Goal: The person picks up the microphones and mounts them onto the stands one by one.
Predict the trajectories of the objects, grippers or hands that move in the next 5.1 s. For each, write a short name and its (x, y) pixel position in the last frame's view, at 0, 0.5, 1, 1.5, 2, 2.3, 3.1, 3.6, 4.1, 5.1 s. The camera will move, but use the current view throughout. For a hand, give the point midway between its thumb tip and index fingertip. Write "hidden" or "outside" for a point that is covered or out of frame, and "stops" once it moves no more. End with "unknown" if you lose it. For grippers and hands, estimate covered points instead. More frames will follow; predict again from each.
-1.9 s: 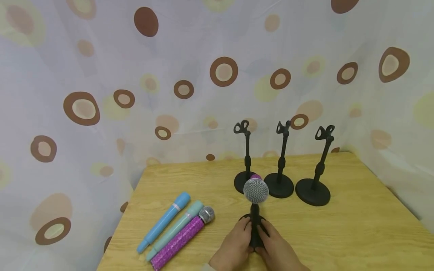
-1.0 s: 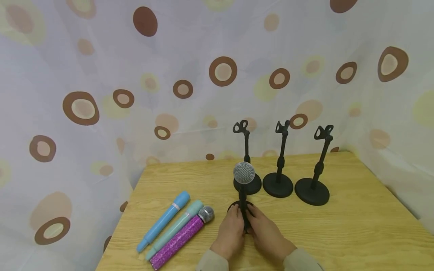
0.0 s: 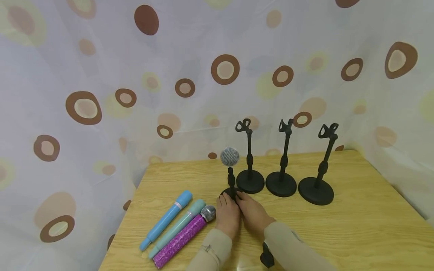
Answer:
black microphone stand: (231, 183) (226, 178) (222, 173) (218, 168) stops
purple glitter microphone: (230, 157) (224, 152) (218, 147) (213, 142) stops
black microphone stand: (250, 160) (250, 160) (250, 160) (250, 160) (250, 160) (249, 161) (250, 168) (251, 174) (252, 183) (254, 195)
left hand: (235, 199) (230, 193) (226, 190) (222, 185) (246, 187) (250, 186) (250, 191) (251, 194) (251, 200) (252, 214)
right hand: (242, 200) (237, 196) (241, 194) (255, 187) (254, 187) (256, 188) (256, 195) (257, 200) (257, 211) (260, 220)

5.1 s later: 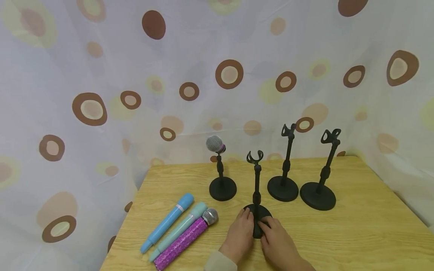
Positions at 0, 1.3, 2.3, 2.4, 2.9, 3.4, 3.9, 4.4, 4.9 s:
purple glitter microphone: (186, 239) (186, 239) (192, 241) (193, 242) (198, 243) (211, 227) (225, 204) (232, 183) (242, 164)
mint green microphone: (179, 231) (179, 231) (179, 231) (178, 232) (181, 234) (180, 246) stops
left hand: (254, 218) (247, 225) (205, 228) (206, 229) (214, 233) (220, 220) (227, 198) (234, 178) (242, 160)

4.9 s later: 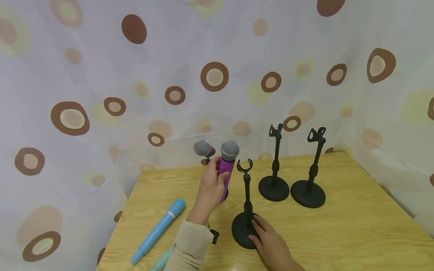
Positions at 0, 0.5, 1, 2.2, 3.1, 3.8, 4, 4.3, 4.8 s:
purple glitter microphone: (225, 169) (231, 157) (237, 148) (250, 152) (247, 151) (248, 157) stops
left hand: (230, 163) (236, 150) (243, 141) (249, 157) (246, 157) (249, 159) stops
right hand: (254, 226) (259, 199) (253, 164) (252, 162) (251, 162) (252, 163) (252, 163) (252, 164) (252, 168)

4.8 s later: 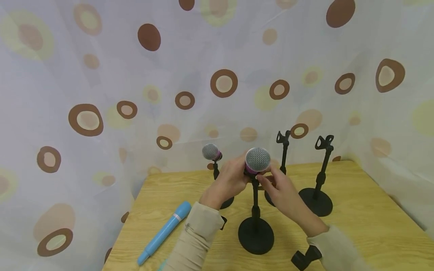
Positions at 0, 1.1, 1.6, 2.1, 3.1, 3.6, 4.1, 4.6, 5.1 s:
purple glitter microphone: (256, 162) (255, 162) (255, 162) (255, 162) (256, 161) (257, 165) (256, 170) stops
left hand: (257, 166) (255, 171) (262, 200) (264, 207) (264, 204) stops
right hand: (260, 172) (257, 207) (258, 221) (258, 233) stops

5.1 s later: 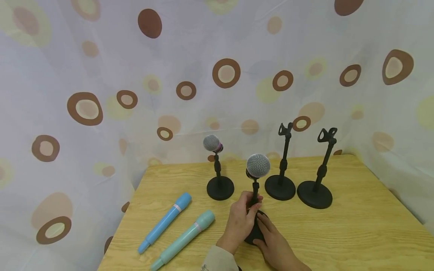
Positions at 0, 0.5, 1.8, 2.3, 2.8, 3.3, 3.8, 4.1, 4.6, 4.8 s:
purple glitter microphone: (258, 166) (258, 167) (257, 177) stops

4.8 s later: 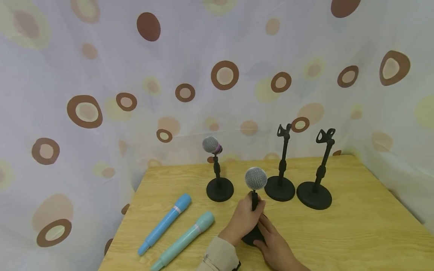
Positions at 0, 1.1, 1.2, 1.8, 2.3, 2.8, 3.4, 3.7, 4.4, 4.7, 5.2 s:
black microphone stand: (254, 208) (254, 205) (254, 203) (252, 192) (250, 184) (249, 177) stops
purple glitter microphone: (256, 178) (255, 174) (254, 172) (252, 162) (250, 155) (249, 148) stops
left hand: (268, 200) (253, 219) (252, 216) (251, 206) (250, 198) (249, 192) (250, 189) (253, 193) (281, 194) unknown
right hand: (258, 225) (257, 221) (256, 218) (255, 208) (255, 200) (255, 194) (255, 191) (262, 194) (286, 194) (285, 192) (286, 197)

